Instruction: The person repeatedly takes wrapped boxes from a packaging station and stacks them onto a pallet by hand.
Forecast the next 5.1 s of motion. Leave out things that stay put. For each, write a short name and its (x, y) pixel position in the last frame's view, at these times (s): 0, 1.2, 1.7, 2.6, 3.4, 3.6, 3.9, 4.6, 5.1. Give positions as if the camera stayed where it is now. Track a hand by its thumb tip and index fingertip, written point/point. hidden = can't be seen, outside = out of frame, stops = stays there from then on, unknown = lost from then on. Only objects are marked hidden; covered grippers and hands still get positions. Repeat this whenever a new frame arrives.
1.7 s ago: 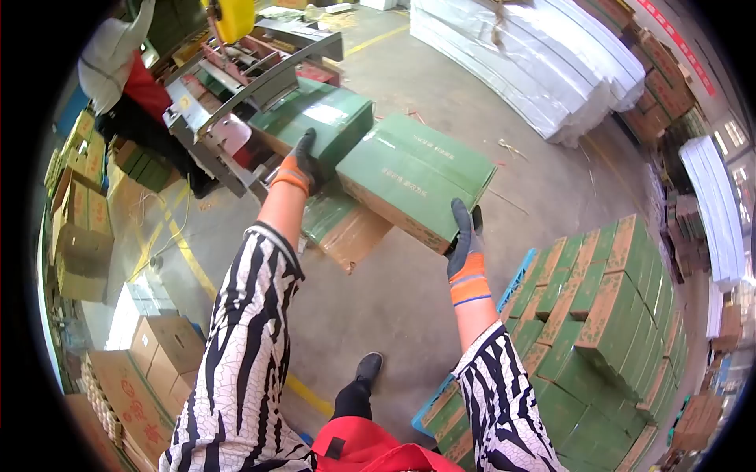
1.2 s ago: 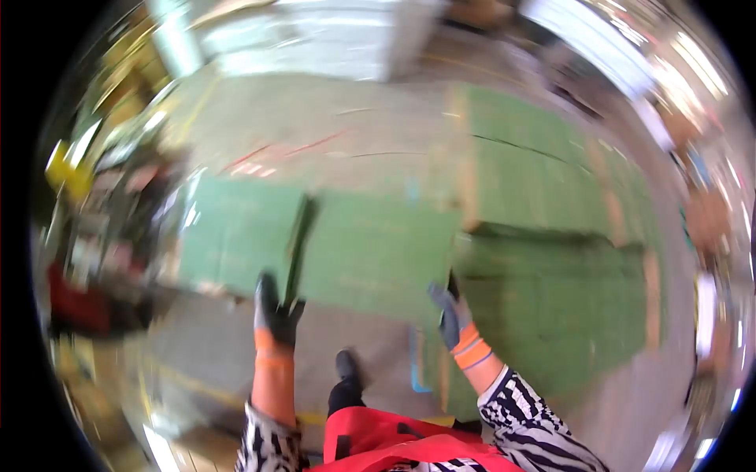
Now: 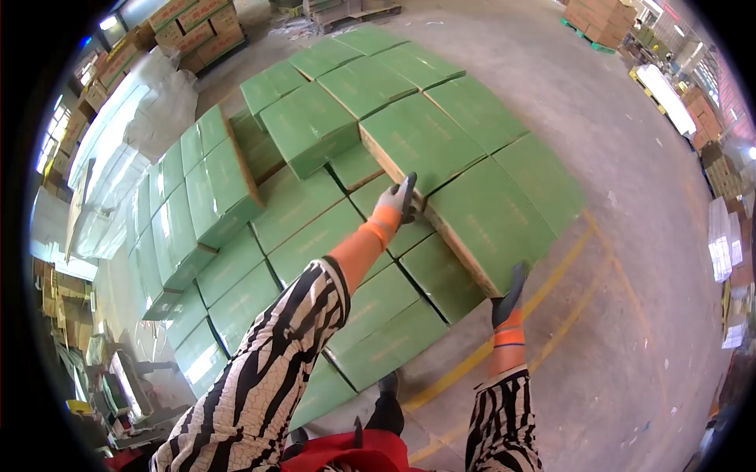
green cardboard box: (487, 224) hidden hidden (500, 214) stops
green cardboard box: hidden (118, 390) (115, 378) (250, 417) (420, 282) (413, 285) (407, 288) stops
green cardboard box: hidden (108, 402) (105, 394) (157, 355) (350, 181) (347, 188) stops
left hand: (412, 175)/(413, 191) (119, 418)/(123, 415) (111, 399)/(114, 392) (175, 395)/(183, 386) (337, 231)/(327, 234) (299, 313)/(306, 302) (161, 372)/(167, 366) (119, 425)/(127, 423) (118, 419)/(124, 416)
right hand: (506, 275)/(515, 261) (126, 386)/(133, 375) (112, 379)/(117, 366) (292, 465)/(299, 452) (425, 340)/(450, 319) (423, 352)/(455, 328) (289, 365)/(303, 345) (123, 382)/(131, 375) (119, 385)/(128, 377)

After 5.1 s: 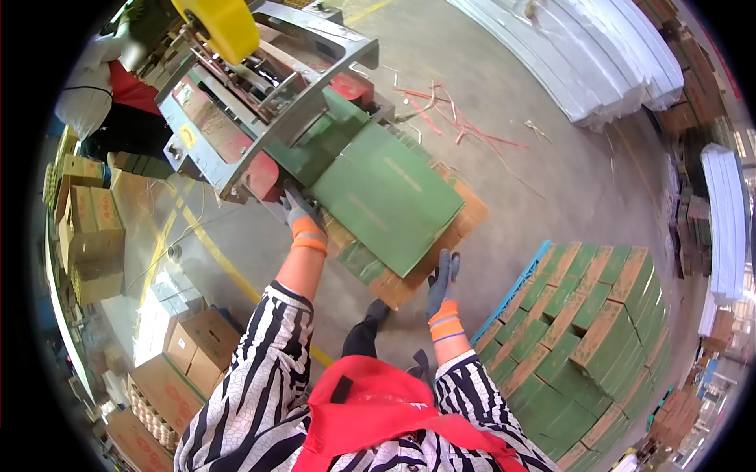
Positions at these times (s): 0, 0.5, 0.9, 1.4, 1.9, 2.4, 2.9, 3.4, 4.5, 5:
green cardboard box: (384, 198) (423, 214) (496, 305) (528, 470) (551, 451) (567, 465) hidden hidden (558, 461) (558, 461)
green cardboard box: (317, 137) (347, 152) (425, 231) (580, 440) (597, 425) stops
green cardboard box: hidden hidden hidden hidden hidden (365, 173) (365, 173) (422, 217) outside (538, 455)
green cardboard box: hidden hidden hidden hidden hidden hidden hidden (340, 152) (570, 426) (580, 410)
left hand: (284, 183)/(294, 183) (342, 184)/(364, 188) (420, 275)/(432, 274) (557, 457)/(551, 452) (583, 437)/(575, 429) (533, 408)/(530, 400) (281, 210)/(290, 205) (317, 172)/(336, 177) (557, 442)/(551, 437) (568, 423)/(559, 412)
right hand: (447, 258)/(453, 252) (456, 254)/(457, 255) (529, 352)/(530, 333) outside (532, 471)/outside (554, 471)/(560, 469) (469, 295)/(467, 283) (452, 265)/(459, 254) outside (510, 471)/(509, 465)

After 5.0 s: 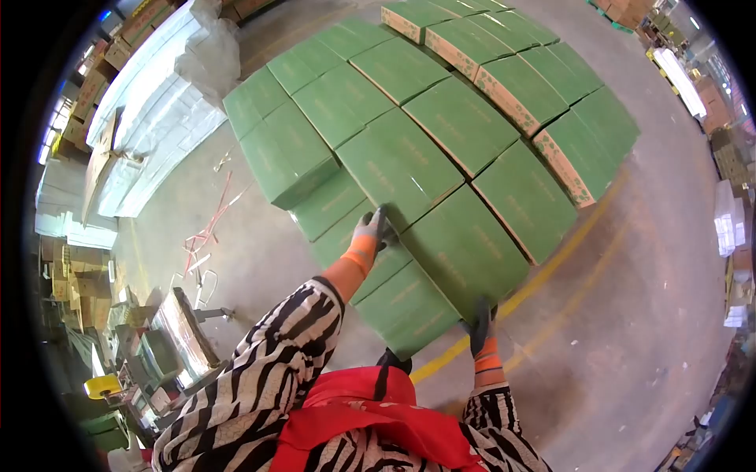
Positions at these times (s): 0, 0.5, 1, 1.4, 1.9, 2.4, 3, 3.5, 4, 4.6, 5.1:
green cardboard box: (159, 354) (159, 354) (159, 354) (168, 339) (175, 324) (355, 347) (408, 299) (395, 305) hidden hidden hidden
green cardboard box: hidden hidden hidden (148, 363) (140, 354) (242, 294) (335, 219) stops
green cardboard box: hidden hidden hidden hidden hidden hidden (159, 352) (159, 352) (159, 352) (148, 344) (139, 328)
left hand: (381, 207)/(375, 215) (186, 357)/(194, 355) (164, 394)/(174, 389) (159, 381)/(165, 371) (153, 364)/(161, 351) (250, 330)/(257, 323) (325, 254)/(326, 258) (239, 337)/(246, 333) (172, 382)/(177, 380) (151, 360)/(156, 351) (143, 347)/(148, 331)
right hand: (484, 303)/(485, 294) (293, 308)/(304, 291) (188, 334)/(201, 324) (170, 339)/(181, 324) (174, 331)/(185, 307) (367, 406)/(378, 392) (413, 356)/(424, 342) (387, 368)/(416, 343) (150, 337)/(142, 318) (132, 290)/(137, 285) (160, 295)/(158, 279)

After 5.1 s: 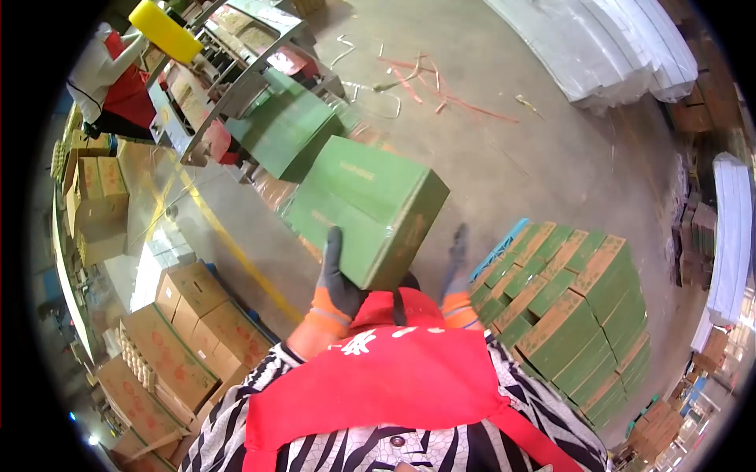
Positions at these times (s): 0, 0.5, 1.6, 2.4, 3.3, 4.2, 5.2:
green cardboard box: (364, 210) (239, 276) (242, 203) (248, 261) (582, 366) (608, 412) hidden
green cardboard box: (283, 130) (290, 132) (385, 80) (421, 172) (521, 424) (554, 433) hidden
green cardboard box: hidden hidden (281, 126) (324, 223) (546, 398) (589, 421) hidden
green cardboard box: hidden hidden hidden (260, 125) (260, 125) hidden (355, 189)
left hand: (330, 232)/(365, 227) (240, 316)/(246, 302) (222, 230)/(234, 229) (232, 275)/(244, 273) (597, 324)/(603, 317) (622, 391)/(627, 385) (339, 288)/(340, 275)
right hand: (436, 244)/(455, 218) (305, 118)/(332, 90) (394, 74)/(400, 74) (434, 200)/(439, 185) (513, 440)/(516, 432) (542, 454)/(542, 452) (423, 348)/(443, 321)

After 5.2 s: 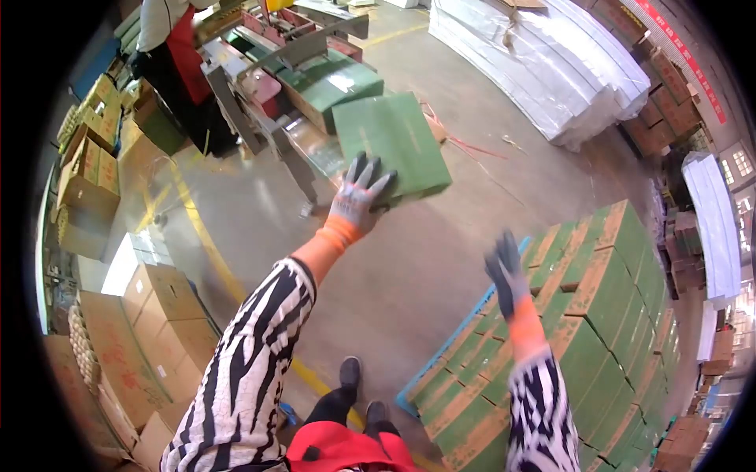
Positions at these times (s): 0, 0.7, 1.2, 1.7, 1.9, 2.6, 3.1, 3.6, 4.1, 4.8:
green cardboard box: (390, 147) (280, 204) (323, 199) (337, 199) (336, 198) (278, 179) (279, 190) (300, 254) (591, 394) (647, 421)
green cardboard box: (337, 88) (337, 88) (414, 167) (428, 185) (429, 179) (418, 86) (424, 104) (559, 325) outside outside
green cardboard box: hidden hidden (315, 67) (315, 67) (315, 67) (315, 67) (356, 136) (431, 300) outside (618, 463)
left hand: (382, 207)/(394, 172) (257, 189)/(270, 198) (298, 186)/(292, 191) (320, 202)/(313, 206) (311, 201)/(306, 209) (258, 166)/(264, 179) (258, 193)/(263, 203) (249, 254)/(255, 253) (623, 402)/(618, 378) (662, 412)/(659, 405)
right hand: (493, 262)/(505, 238) (372, 97)/(384, 87) (431, 153)/(438, 142) (452, 174)/(455, 162) (456, 163)/(460, 156) (436, 70)/(438, 78) (449, 88)/(449, 92) (587, 346)/(588, 327) outside outside

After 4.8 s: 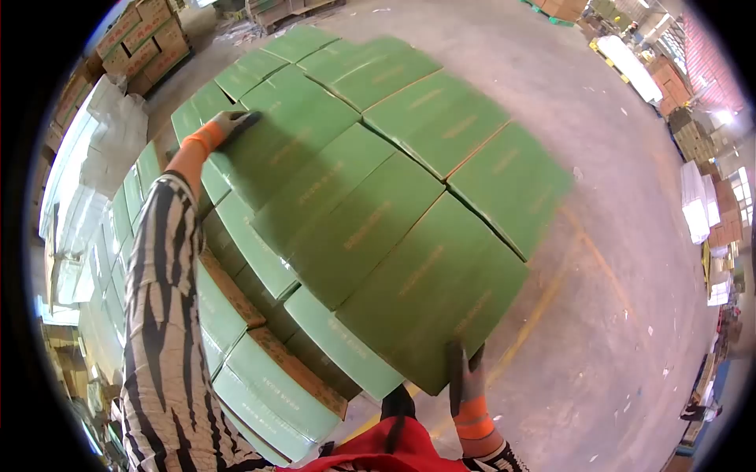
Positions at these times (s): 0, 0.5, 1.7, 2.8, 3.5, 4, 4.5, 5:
green cardboard box: (283, 132) hidden hidden hidden hidden hidden (212, 147) (212, 147)
green cardboard box: (431, 289) hidden hidden hidden hidden hidden (143, 301) (143, 301)
green cardboard box: (348, 212) hidden hidden hidden hidden hidden (148, 254) (148, 254)
green cardboard box: (123, 439) (123, 439) (162, 444) (174, 471) outside (113, 339) (160, 220) (168, 207)
green cardboard box: hidden hidden (117, 447) (93, 414) (103, 405) (112, 350) (173, 345) (173, 314)
green cardboard box: hidden hidden hidden (123, 442) (131, 437) (115, 346) (179, 278) (181, 259)
left hand: (248, 113)/(246, 120) (192, 303)/(168, 275) outside outside outside (93, 352)/(98, 347) (146, 212)/(155, 209) (160, 200)/(159, 189)
right hand: (466, 345)/(470, 328) (446, 336)/(445, 312) (139, 449)/(141, 440) (89, 398)/(92, 391) (99, 395)/(101, 382) (129, 373)/(135, 363) (184, 348)/(198, 344) (200, 341)/(214, 330)

